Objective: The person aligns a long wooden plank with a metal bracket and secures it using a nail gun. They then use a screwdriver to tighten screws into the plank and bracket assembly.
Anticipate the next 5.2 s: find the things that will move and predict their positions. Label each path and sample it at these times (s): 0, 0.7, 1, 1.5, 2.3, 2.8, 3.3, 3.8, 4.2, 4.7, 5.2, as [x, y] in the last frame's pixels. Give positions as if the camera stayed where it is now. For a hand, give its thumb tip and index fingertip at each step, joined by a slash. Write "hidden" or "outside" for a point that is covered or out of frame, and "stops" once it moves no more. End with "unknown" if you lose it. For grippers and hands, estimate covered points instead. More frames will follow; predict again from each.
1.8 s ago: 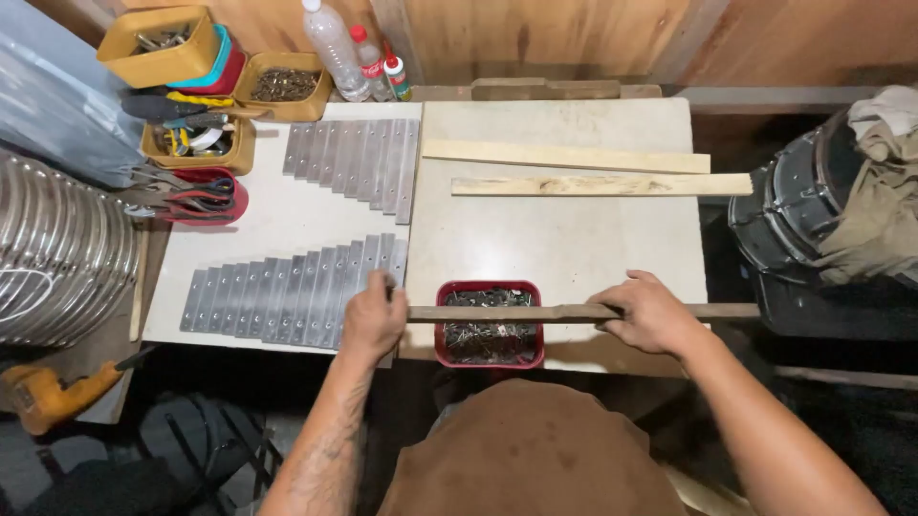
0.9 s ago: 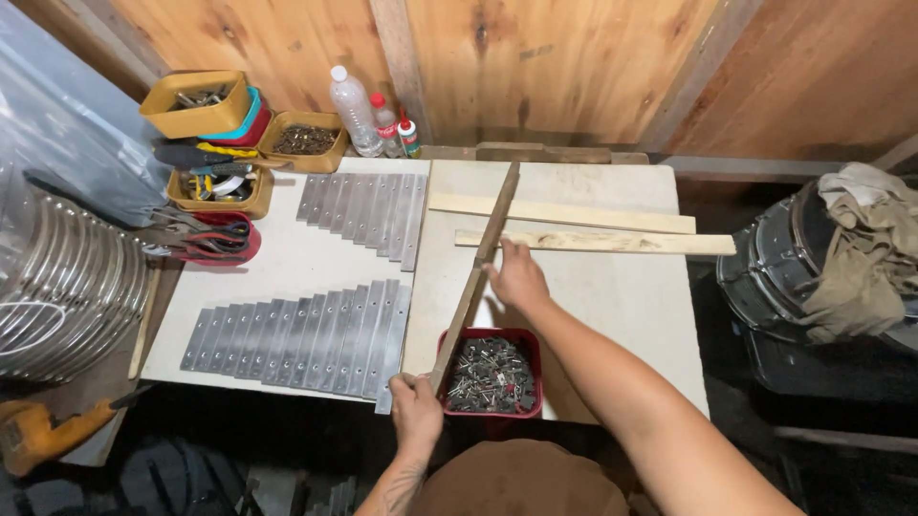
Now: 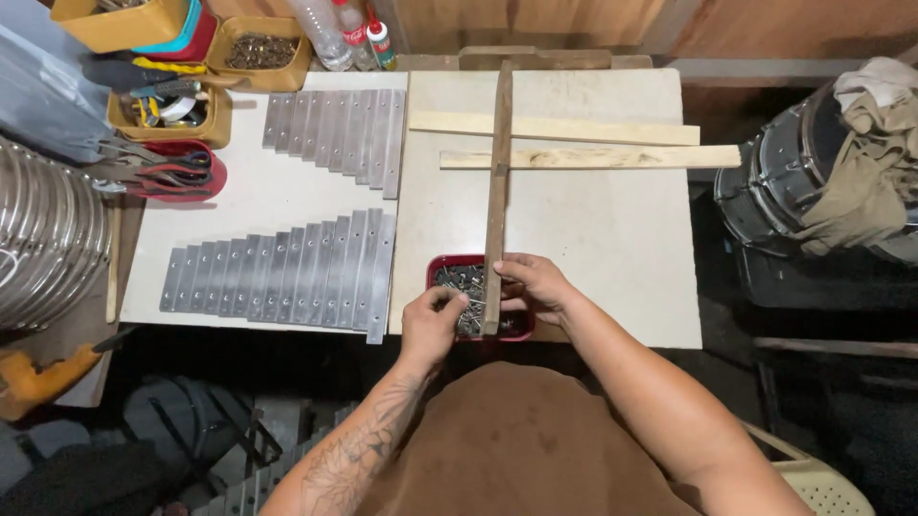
left hand: [462, 296]/[458, 296] [478, 291]/[474, 288] [485, 282]/[479, 280] [482, 278]/[477, 276] [479, 291]/[475, 292] [474, 286]/[469, 288] [481, 291]/[477, 291] [480, 293]/[477, 291] [478, 319]/[490, 294] [506, 346]/[484, 301] [505, 346]/[484, 301]
right hand: [493, 264]/[493, 262] [510, 268]/[501, 263] [507, 268]/[497, 262] [500, 268]/[493, 258] [499, 270]/[495, 263] [505, 266]/[496, 260] [503, 266]/[493, 260] [502, 268]/[497, 262] [502, 268]/[500, 262] [504, 254]/[495, 260] [513, 261]/[497, 262]

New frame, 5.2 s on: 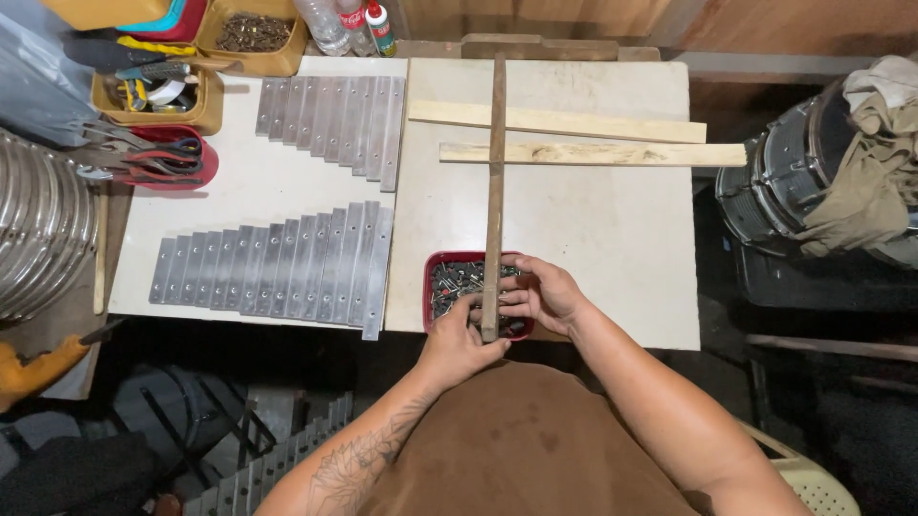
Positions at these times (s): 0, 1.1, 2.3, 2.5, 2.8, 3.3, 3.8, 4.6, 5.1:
long notched brown wooden plank: [496, 183] [481, 181] [695, 264] [700, 272] [699, 273] [700, 284] [693, 251] [550, 199] [538, 234]
left hand: [506, 348]/[485, 301] [481, 333]/[472, 305] [464, 282]/[464, 258] [469, 285]/[469, 263] [469, 290]/[468, 266] [470, 295]/[464, 262] [464, 276]/[460, 259] [337, 224]/[353, 239] [366, 244]/[372, 245]
right hand: [515, 260]/[498, 260] [505, 266]/[490, 264] [584, 286]/[564, 286] [590, 290]/[571, 283] [587, 292]/[569, 280] [576, 302]/[576, 268] [587, 274]/[574, 249] [699, 201]/[679, 206] [694, 223]/[694, 223]

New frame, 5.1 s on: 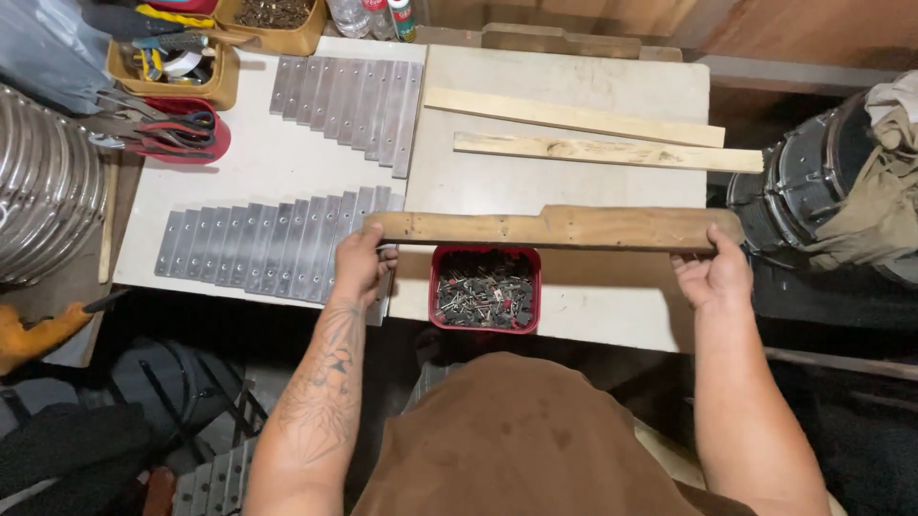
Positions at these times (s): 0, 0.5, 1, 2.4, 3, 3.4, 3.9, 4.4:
long notched brown wooden plank: [552, 228] [585, 231] [592, 230] [603, 232] stops
left hand: [379, 228]/[383, 229] [434, 224]/[415, 208] [453, 222]/[437, 208] [455, 275]/[455, 277] [457, 277]/[456, 280] [458, 278]/[458, 277] [457, 286]/[459, 274] [471, 276]/[465, 265]
right hand: [710, 226]/[710, 226] [731, 248]/[739, 261] [745, 244]/[752, 255] [757, 247]/[767, 252] [752, 253]/[765, 262] [752, 253]/[762, 261] [754, 253]/[766, 261] [759, 248]/[770, 255]

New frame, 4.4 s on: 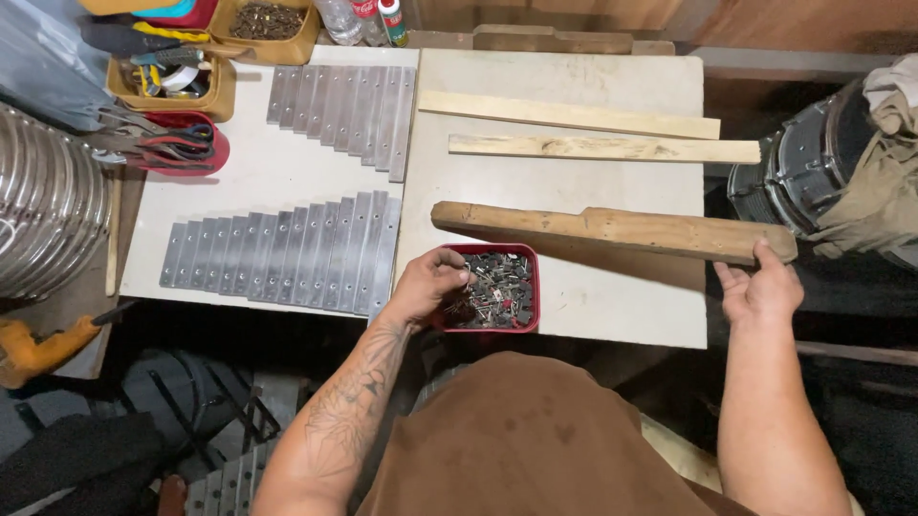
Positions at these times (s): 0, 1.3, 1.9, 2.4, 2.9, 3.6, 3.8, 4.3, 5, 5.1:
long notched brown wooden plank: [602, 229] [606, 225] [601, 228] [622, 223] [720, 210] [614, 191] [613, 194] [602, 201] stops
thin metal screw: [469, 269] hidden hidden hidden hidden [581, 327] [575, 336] [564, 342] stops
left hand: [469, 278]/[463, 267] [427, 237]/[433, 230] [446, 207]/[447, 202] [437, 200]/[436, 195] [538, 290]/[542, 278] [567, 331]/[571, 319] [561, 339]/[567, 328] [556, 346]/[547, 341] [548, 344]/[558, 340] [546, 340]/[546, 338]
right hand: [759, 239]/[771, 247] [764, 250]/[773, 240] [751, 259]/[774, 239] [789, 232]/[770, 208] [779, 175]/[729, 185] [653, 139]/[600, 149] [647, 140]/[600, 154] [620, 148]/[589, 166] [623, 151]/[594, 172] [622, 150]/[596, 172]

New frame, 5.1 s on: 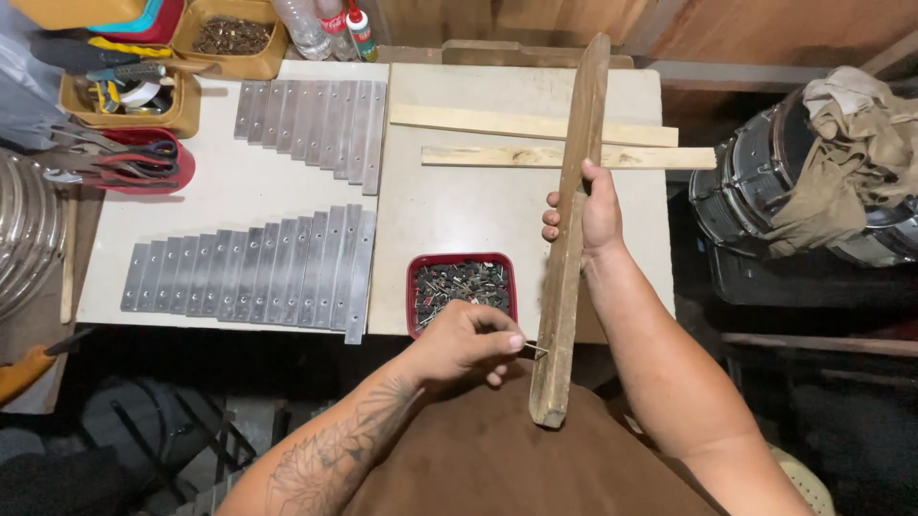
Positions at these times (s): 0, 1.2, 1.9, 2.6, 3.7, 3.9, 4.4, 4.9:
long notched brown wooden plank: [572, 212] [567, 213] [580, 208] [672, 206] [675, 285] [647, 300] [599, 292] [545, 244]
red square tub of screws: [460, 295] [460, 295] [460, 295] [466, 296] [465, 215] stops
thin metal screw: [534, 347] [535, 345] [529, 331] hidden [413, 284] [396, 256] hidden hidden
left hand: [522, 345]/[522, 343] [522, 343]/[522, 343] [514, 320]/[506, 345] [473, 252]/[467, 261] [411, 288]/[407, 292] [397, 271]/[393, 265] [417, 317]/[415, 313] [390, 301]/[376, 289]
right hand: [586, 159]/[563, 180] [576, 157]/[559, 176] [595, 150]/[574, 169] [705, 162]/[662, 182] [682, 287]/[686, 269] [650, 299]/[654, 285] [593, 292]/[596, 281] [541, 244]/[544, 239]

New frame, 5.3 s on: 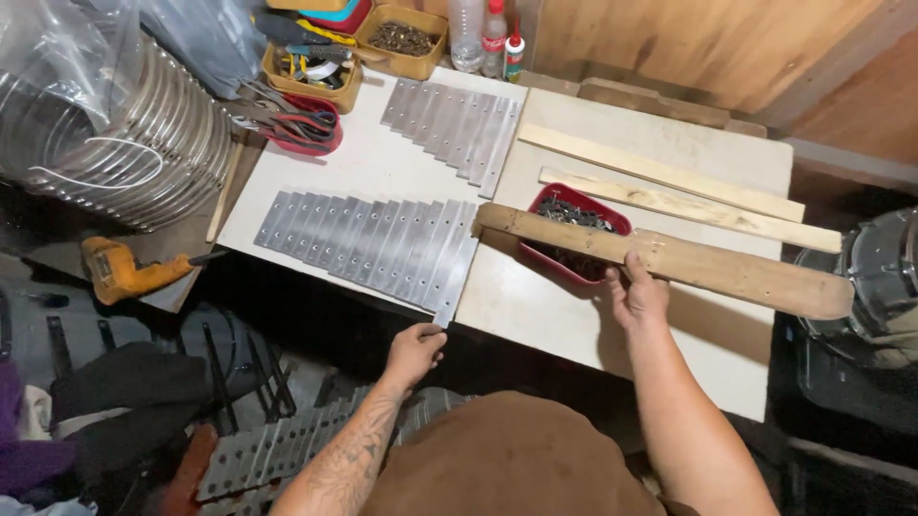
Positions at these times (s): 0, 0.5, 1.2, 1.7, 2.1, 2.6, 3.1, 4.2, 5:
long notched brown wooden plank: [643, 254] [635, 256] [637, 259] [610, 254] [597, 240] [591, 237] [591, 237] [605, 236] [606, 235]
orange electric drill: [126, 271] [126, 271] [125, 272] [124, 279] [124, 275] [121, 276] [109, 304] [393, 291] [458, 268]
left hand: [446, 338]/[438, 330] [265, 288]/[270, 286] [109, 277]/[100, 307] [136, 266]/[107, 308] [140, 258]/[127, 293] [136, 262]/[132, 282] [121, 303]/[114, 303] [376, 325]/[375, 266] [444, 295]/[440, 255]
right hand: [632, 255]/[641, 257] [635, 249]/[627, 273] [639, 264]/[621, 279] [613, 262]/[625, 265] [599, 253]/[621, 247] [600, 254]/[619, 259] [585, 248]/[606, 246] [544, 239]/[566, 230] [543, 242]/[568, 238]

